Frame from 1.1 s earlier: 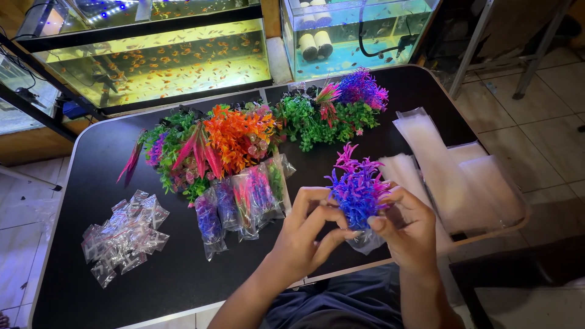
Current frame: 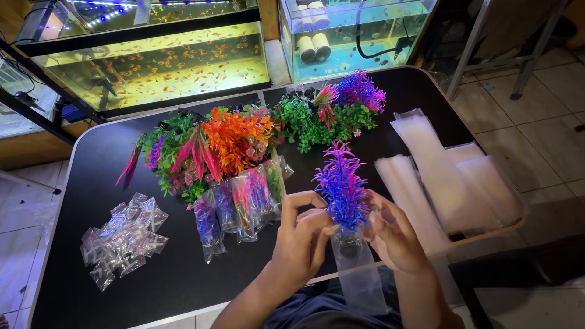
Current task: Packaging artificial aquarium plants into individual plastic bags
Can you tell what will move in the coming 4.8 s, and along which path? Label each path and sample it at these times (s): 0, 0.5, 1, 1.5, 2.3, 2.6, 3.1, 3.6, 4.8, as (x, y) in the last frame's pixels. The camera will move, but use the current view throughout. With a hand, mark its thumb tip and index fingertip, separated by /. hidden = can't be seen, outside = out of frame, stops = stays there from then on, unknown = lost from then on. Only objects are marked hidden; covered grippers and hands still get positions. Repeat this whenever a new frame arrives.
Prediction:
blue and pink artificial plant: (344, 193) (348, 189) (354, 185) (359, 187) (362, 199) (365, 201) (361, 201) (364, 194) (354, 201)
clear plastic bag: (358, 274) (361, 266) (358, 262) (349, 266) (338, 286) (334, 271) (328, 268) (343, 253) (360, 242)
left hand: (330, 224)/(330, 219) (340, 236)/(342, 230) (341, 224)/(339, 215) (335, 222)/(340, 222) (352, 239)/(348, 245) (345, 239)/(352, 230) (342, 236)/(345, 235) (343, 230)/(348, 220) (338, 225)/(329, 212)
right hand: (374, 217)/(351, 191) (365, 218)/(352, 186) (363, 214)/(354, 182) (362, 214)/(350, 182) (353, 223)/(352, 205) (355, 221)/(356, 196) (353, 226)/(350, 207) (360, 215)/(357, 186) (358, 226)/(368, 178)

